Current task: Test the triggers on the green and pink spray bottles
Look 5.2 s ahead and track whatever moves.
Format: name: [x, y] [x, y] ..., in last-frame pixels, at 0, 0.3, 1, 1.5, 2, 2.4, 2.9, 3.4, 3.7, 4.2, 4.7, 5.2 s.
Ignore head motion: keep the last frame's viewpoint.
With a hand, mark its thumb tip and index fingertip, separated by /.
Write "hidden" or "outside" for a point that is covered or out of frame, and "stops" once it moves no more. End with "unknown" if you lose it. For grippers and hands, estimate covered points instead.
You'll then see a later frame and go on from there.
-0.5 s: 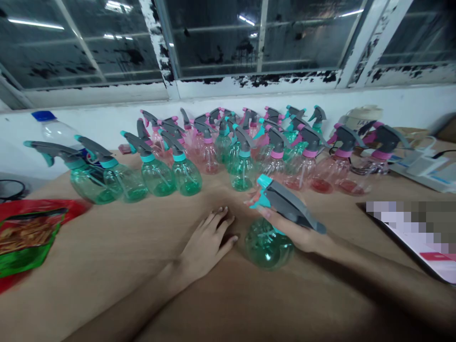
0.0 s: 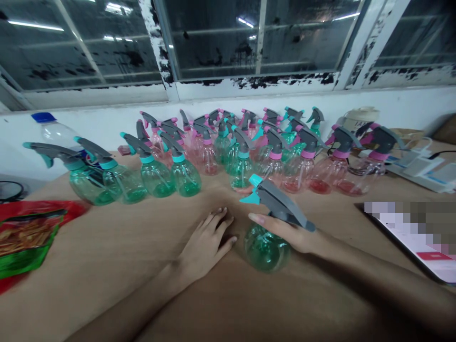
green spray bottle: [270, 235] [269, 235] [267, 234] [268, 235] [267, 235] [267, 235] [269, 237] [269, 235] [270, 234] [236, 199] [215, 179] [213, 173]
left hand: [234, 238]/[233, 219] [234, 239]/[233, 218] [234, 239]/[233, 219] [234, 238]/[233, 219] [233, 238]/[232, 219] [234, 238]/[233, 219] [234, 238]/[235, 218] [233, 238]/[232, 219] [234, 239]/[233, 220] [232, 245]/[235, 237] [235, 249]/[239, 240] [236, 247]/[243, 242]
right hand: [252, 218]/[246, 199] [252, 218]/[248, 195] [249, 214]/[245, 197] [251, 211]/[250, 205] [249, 216]/[250, 203] [251, 214]/[248, 200] [251, 210]/[248, 210] [259, 229]/[257, 189] [268, 239]/[271, 200] [228, 194]/[239, 193] [206, 169]/[214, 165] [202, 163]/[218, 149]

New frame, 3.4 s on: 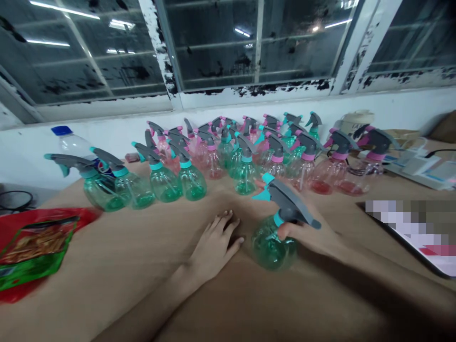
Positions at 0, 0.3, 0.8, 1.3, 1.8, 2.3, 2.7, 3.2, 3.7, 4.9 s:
green spray bottle: [276, 234] [278, 233] [243, 200] [221, 183] [219, 177] stops
green spray bottle: [245, 173] [245, 173] [245, 173] [245, 173] [245, 173] [245, 173] [243, 176] [247, 229] [258, 242] [282, 218]
left hand: [241, 239]/[239, 221] [242, 240]/[240, 222] [242, 244]/[244, 237] [244, 249]/[248, 240] [246, 247]/[252, 242] [245, 245]/[249, 239] [243, 243]/[246, 235] [253, 253]/[235, 213] [268, 278]/[250, 225] [238, 233]/[234, 217]
right hand: [267, 227]/[263, 191] [276, 237]/[277, 200] [235, 196]/[245, 196] [212, 174]/[220, 169] [209, 168]/[223, 154] [249, 171]/[260, 160] [239, 170]/[253, 165] [248, 233]/[260, 210] [247, 230]/[247, 198] [263, 203]/[262, 189]

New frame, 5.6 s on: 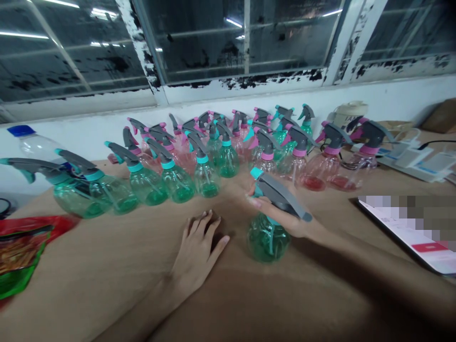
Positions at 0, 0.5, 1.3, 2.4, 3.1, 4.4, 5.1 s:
right hand: [252, 203]/[254, 201] [249, 206]/[243, 190] [249, 205]/[247, 197] [247, 209]/[241, 186] [249, 203]/[247, 200] [248, 206]/[242, 193] [250, 207]/[242, 189]

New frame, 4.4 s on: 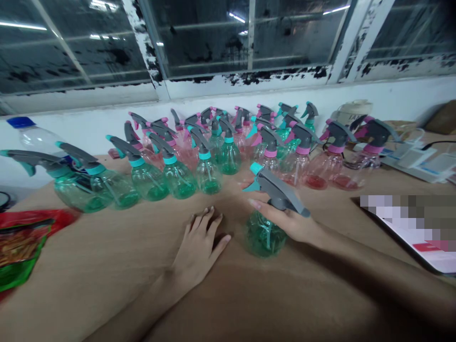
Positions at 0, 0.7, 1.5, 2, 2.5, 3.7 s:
green spray bottle: [269, 223] [269, 223] [270, 224] [270, 224] [266, 224] [235, 177]

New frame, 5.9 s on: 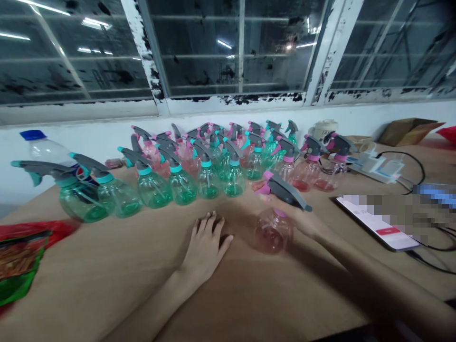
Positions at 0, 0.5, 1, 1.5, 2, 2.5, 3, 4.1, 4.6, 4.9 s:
pink spray bottle: [274, 225] [285, 248] [280, 242] [266, 227] [262, 222] [262, 222] [263, 221] [266, 222] stops
right hand: [262, 199]/[259, 192] [270, 223]/[267, 230] [265, 223]/[256, 199] [252, 206]/[248, 200] [245, 199]/[254, 205] [247, 200]/[249, 200] [246, 199]/[243, 195] [248, 201]/[250, 201] [248, 201]/[244, 196] [249, 200]/[252, 205]

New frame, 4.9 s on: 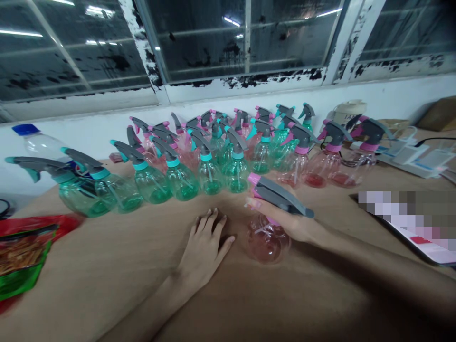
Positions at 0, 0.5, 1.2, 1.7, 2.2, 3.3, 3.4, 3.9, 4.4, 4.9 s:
pink spray bottle: [271, 231] [271, 229] [272, 228] [273, 231] [268, 236] [263, 170] [263, 171] [266, 168] stops
pink spray bottle: [294, 165] [294, 165] [294, 165] [294, 165] [294, 165] [294, 165] [294, 165] [294, 165] [300, 169] [337, 230]
right hand: [251, 203]/[254, 208] [252, 205]/[252, 199] [253, 203]/[247, 199] [253, 205]/[250, 204] [258, 226]/[262, 187] [264, 155]/[270, 158] [263, 155]/[269, 156] [309, 165]/[310, 159] [295, 162]/[303, 157] [322, 226]/[321, 199]

